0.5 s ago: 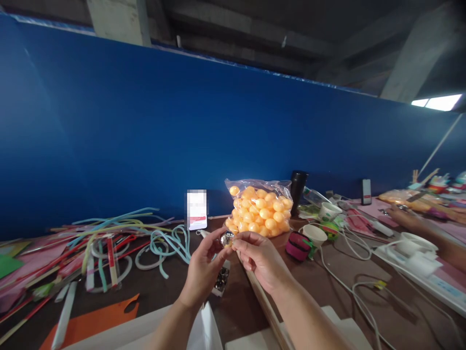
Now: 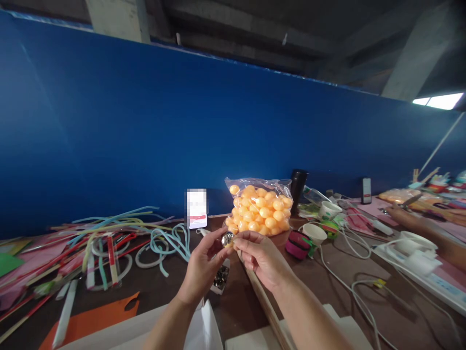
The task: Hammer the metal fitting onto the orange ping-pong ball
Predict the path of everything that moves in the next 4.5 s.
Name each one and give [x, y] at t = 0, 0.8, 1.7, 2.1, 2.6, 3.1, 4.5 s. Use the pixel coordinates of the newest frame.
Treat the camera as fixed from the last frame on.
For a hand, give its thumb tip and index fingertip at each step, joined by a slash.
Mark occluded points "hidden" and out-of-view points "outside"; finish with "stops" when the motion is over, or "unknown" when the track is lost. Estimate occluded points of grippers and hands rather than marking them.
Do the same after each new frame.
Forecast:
right hand: [236, 241]/[238, 243] [234, 242]/[235, 245] [239, 248]/[238, 251] [242, 250]/[238, 255] [244, 250]/[240, 253] [243, 244]/[242, 250] [244, 244]/[241, 250]

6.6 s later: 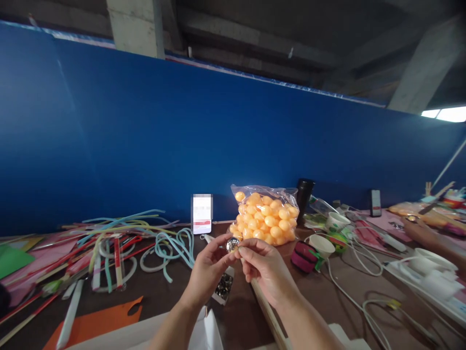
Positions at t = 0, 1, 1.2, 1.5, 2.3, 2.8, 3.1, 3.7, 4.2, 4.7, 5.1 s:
orange ping-pong ball studded with metal tacks: [233, 247] [220, 245] [220, 244] stops
small wooden-handled hammer: [261, 298] [261, 298] [261, 298] [261, 298] [261, 298] [265, 290] [271, 293] [267, 287] stops
left hand: [236, 253]/[233, 235] [224, 245]/[219, 235] [223, 245]/[218, 235] [223, 246]/[218, 235] [223, 246]/[218, 235] [223, 248]/[219, 235] [223, 248]/[220, 235] [222, 248]/[219, 235] [218, 244]/[217, 233] [219, 245]/[217, 232] [223, 246]/[220, 231]
right hand: [240, 246]/[240, 248] [246, 297]/[241, 309] [257, 325]/[253, 331] [267, 334]/[255, 334] [271, 325]/[260, 324] [279, 306]/[270, 314] [273, 318]/[269, 319] [248, 287]/[243, 287] [230, 238]/[226, 237] stops

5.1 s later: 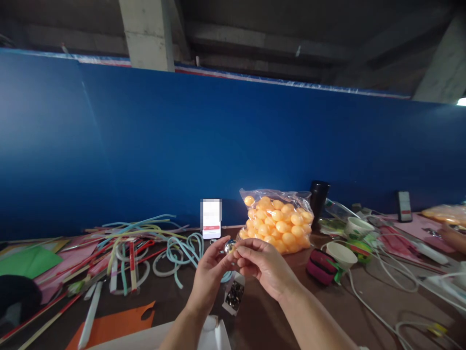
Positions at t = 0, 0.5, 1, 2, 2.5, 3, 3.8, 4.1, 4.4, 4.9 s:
orange ping-pong ball studded with metal tacks: [231, 249] [231, 249] [232, 249] [233, 249] [233, 251] [235, 253] [237, 256] stops
left hand: [232, 254]/[229, 238] [234, 256]/[229, 236] [235, 256]/[231, 238] [237, 257]/[233, 239] [239, 257]/[235, 240] [240, 260]/[237, 243] stops
right hand: [238, 248]/[236, 247] [237, 246]/[239, 252] [238, 247]/[239, 253] [239, 249]/[240, 254] [239, 249]/[240, 254] [240, 251]/[242, 252] [240, 256]/[244, 253] [242, 242]/[244, 253] [235, 253]/[243, 257] [237, 254]/[244, 258]

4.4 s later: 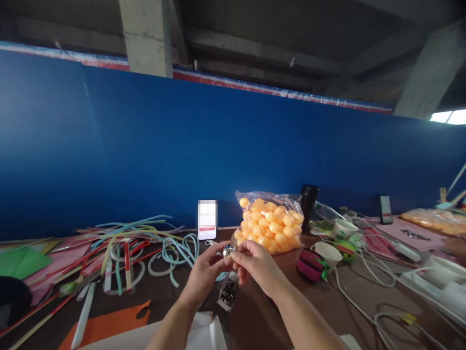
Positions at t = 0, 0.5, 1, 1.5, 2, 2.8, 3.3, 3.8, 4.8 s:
small wooden-handled hammer: [269, 296] [269, 296] [269, 296] [269, 296] [269, 296] [264, 275] [260, 278] [259, 281] [255, 282]
left hand: [233, 258]/[232, 243] [234, 258]/[233, 245] [233, 259]/[232, 247] [235, 261]/[233, 248] [232, 255]/[231, 245] [223, 250]/[222, 243] stops
right hand: [230, 250]/[238, 255] [232, 252]/[239, 255] [234, 254]/[238, 257] [234, 256]/[238, 259] [233, 247]/[237, 254] [267, 278]/[265, 284] [262, 289]/[257, 280] [261, 292]/[255, 280] [258, 296]/[250, 282]

